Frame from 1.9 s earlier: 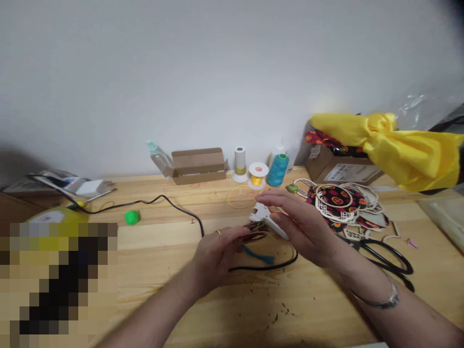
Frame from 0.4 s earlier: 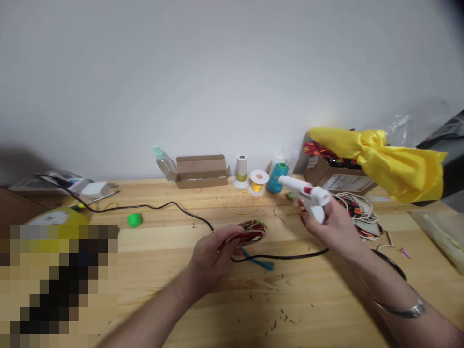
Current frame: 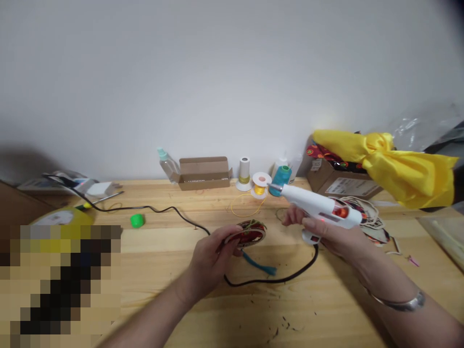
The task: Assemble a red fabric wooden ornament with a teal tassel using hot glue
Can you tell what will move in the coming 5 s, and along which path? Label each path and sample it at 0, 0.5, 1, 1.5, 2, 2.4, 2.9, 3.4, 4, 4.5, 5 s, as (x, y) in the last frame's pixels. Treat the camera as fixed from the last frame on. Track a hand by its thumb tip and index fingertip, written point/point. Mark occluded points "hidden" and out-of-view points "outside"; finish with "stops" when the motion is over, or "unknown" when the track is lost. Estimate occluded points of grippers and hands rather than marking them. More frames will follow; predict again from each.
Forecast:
white hot glue gun: (319, 207) (312, 236) (310, 238) (308, 238) (309, 238) (311, 241) (312, 244) (313, 246) (312, 245) stops
left hand: (235, 242)/(240, 230) (235, 241)/(238, 228) (236, 243)/(241, 231) (236, 243)/(242, 230) (237, 246)/(243, 233) (237, 247)/(244, 234) (238, 244)/(247, 228) (240, 244)/(249, 232) (239, 245)/(246, 228) (238, 247)/(247, 234) (238, 248)/(248, 235)
right hand: (301, 222)/(293, 217) (305, 257)/(295, 253) (303, 258)/(301, 259) (300, 258)/(304, 258) (297, 258)/(313, 257) (295, 259)/(318, 256) (294, 261)/(314, 260) (297, 266)/(312, 260) (296, 264)/(311, 260) stops

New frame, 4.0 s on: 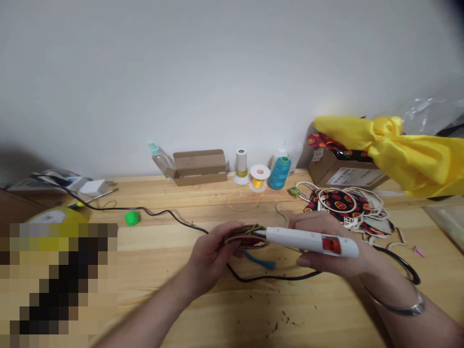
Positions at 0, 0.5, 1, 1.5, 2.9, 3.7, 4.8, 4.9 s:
white hot glue gun: (312, 241) (316, 239) (313, 238) (312, 238) (312, 245) (314, 251) (324, 209) (299, 212)
round red fabric wooden ornament: (246, 237) (248, 236) (248, 236) (247, 238) (247, 241) (248, 248) (239, 238) (234, 229)
left hand: (235, 242)/(242, 224) (234, 244)/(243, 231) (234, 244)/(244, 232) (236, 245)/(247, 233) (239, 244)/(245, 231) (241, 248)/(244, 232) (233, 239)/(235, 222) (228, 234)/(230, 217)
right hand: (295, 262)/(311, 257) (298, 259)/(316, 256) (294, 258)/(313, 255) (293, 259)/(314, 255) (294, 262)/(308, 259) (294, 264)/(304, 261) (298, 221)/(305, 224) (288, 225)/(296, 222)

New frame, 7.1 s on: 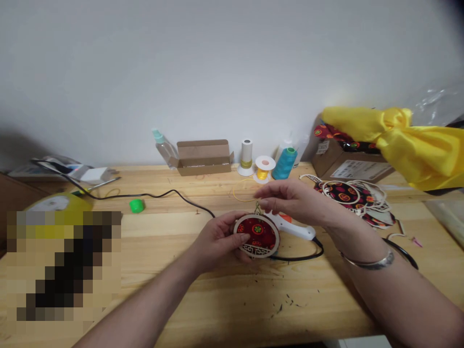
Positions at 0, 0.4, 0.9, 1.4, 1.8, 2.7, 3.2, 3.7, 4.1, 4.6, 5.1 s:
round red fabric wooden ornament: (257, 235) (254, 233) (261, 244) stops
left hand: (253, 237)/(255, 217) (252, 236)/(255, 217) (254, 246)/(261, 226) stops
right hand: (260, 201)/(256, 202) (271, 196)/(269, 202) (272, 224)/(255, 217) (269, 225)/(264, 222) (268, 223)/(269, 228) (265, 222)/(267, 227) (263, 221)/(263, 224) (262, 222)/(259, 221) (266, 221)/(257, 214) (266, 221)/(256, 210) (266, 221)/(254, 208)

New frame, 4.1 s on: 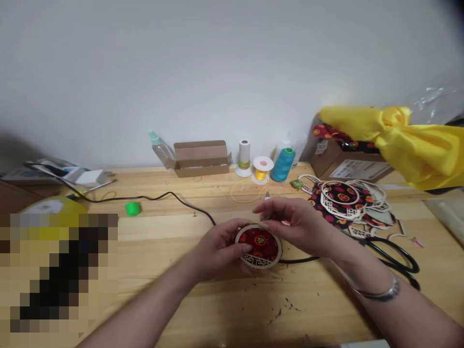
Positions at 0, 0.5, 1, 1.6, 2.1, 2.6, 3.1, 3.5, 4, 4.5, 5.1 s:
round red fabric wooden ornament: (258, 246) (260, 245) (261, 246) (258, 243) (254, 238) (254, 236) (257, 236) (256, 237) (256, 239) (256, 241) (259, 219)
left hand: (253, 250)/(259, 230) (249, 249)/(255, 231) (251, 250)/(257, 231) (250, 246)/(255, 227) (247, 240)/(249, 220) (248, 239)/(244, 212) (251, 241)/(255, 219) (246, 235)/(257, 218) (246, 231)/(255, 219) (245, 225)/(255, 221) (244, 208)/(259, 204)
right hand: (264, 223)/(254, 216) (264, 223)/(254, 212) (263, 223)/(252, 210) (266, 210)/(258, 195) (259, 223)/(261, 232) (258, 220)/(264, 228) (260, 218)/(267, 225) (260, 219)/(269, 227) (257, 220)/(266, 228) (258, 219)/(267, 227) (264, 199)/(273, 210)

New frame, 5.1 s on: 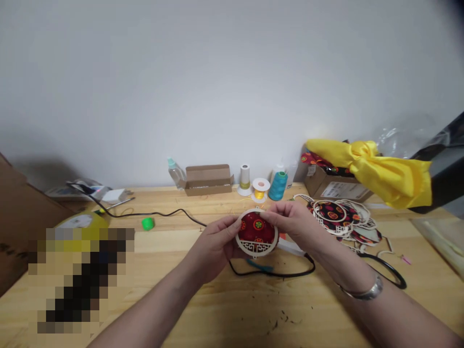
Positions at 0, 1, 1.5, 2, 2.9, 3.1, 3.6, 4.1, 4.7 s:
white hot glue gun: (284, 242) (284, 242) (284, 242) (284, 242) (284, 242) (284, 242) (270, 235) (275, 226) (307, 221)
round red fabric wooden ornament: (257, 232) (258, 243) (259, 248) (261, 247) (261, 246) (258, 242) (247, 228) (241, 221) (238, 218)
left hand: (245, 223)/(257, 220) (251, 245)/(256, 234) (249, 235)/(260, 228) (250, 236)/(257, 224) (253, 249)/(256, 231) (251, 246)/(252, 228) (240, 232)/(241, 215) (234, 225)/(232, 209) (232, 222)/(229, 207)
right hand: (260, 216)/(268, 225) (260, 226)/(267, 234) (260, 230)/(267, 237) (260, 229)/(270, 237) (262, 225)/(266, 234) (266, 213)/(269, 232) (285, 245)/(267, 230) (293, 238)/(280, 226) (297, 229)/(294, 236)

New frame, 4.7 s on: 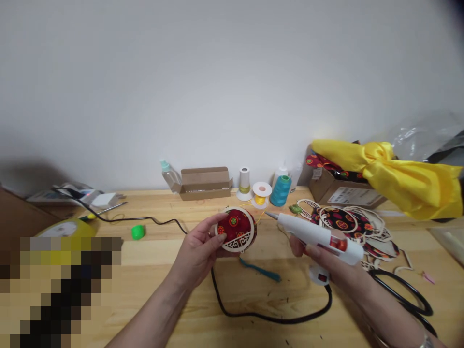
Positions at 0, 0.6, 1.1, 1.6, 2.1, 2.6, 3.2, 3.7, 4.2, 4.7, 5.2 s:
white hot glue gun: (318, 238) (309, 244) (307, 242) (307, 245) (307, 247) (306, 247) (306, 261) (305, 255) (313, 235) (299, 232) (298, 233)
round red fabric wooden ornament: (236, 229) (238, 231) (238, 232) (240, 234) (238, 232) (237, 231) (234, 227) (237, 230) (251, 249) (257, 255) (258, 254)
left hand: (228, 234)/(225, 215) (230, 237)/(228, 218) (230, 237)/(228, 219) (230, 238)/(229, 220) (230, 237)/(229, 219) (230, 235)/(228, 218) (227, 231)/(224, 212) (230, 235)/(229, 217) (240, 251)/(243, 252) (245, 259)/(249, 266) (247, 260)/(252, 266)
right hand: (305, 248)/(300, 253) (294, 254)/(299, 266) (293, 253)/(297, 262) (290, 254)/(309, 265) (289, 257)/(292, 264) (288, 256)/(289, 262) (289, 273)/(306, 280) (288, 267)/(305, 276) (297, 243)/(298, 254) (274, 253)/(278, 249) (274, 252)/(279, 250)

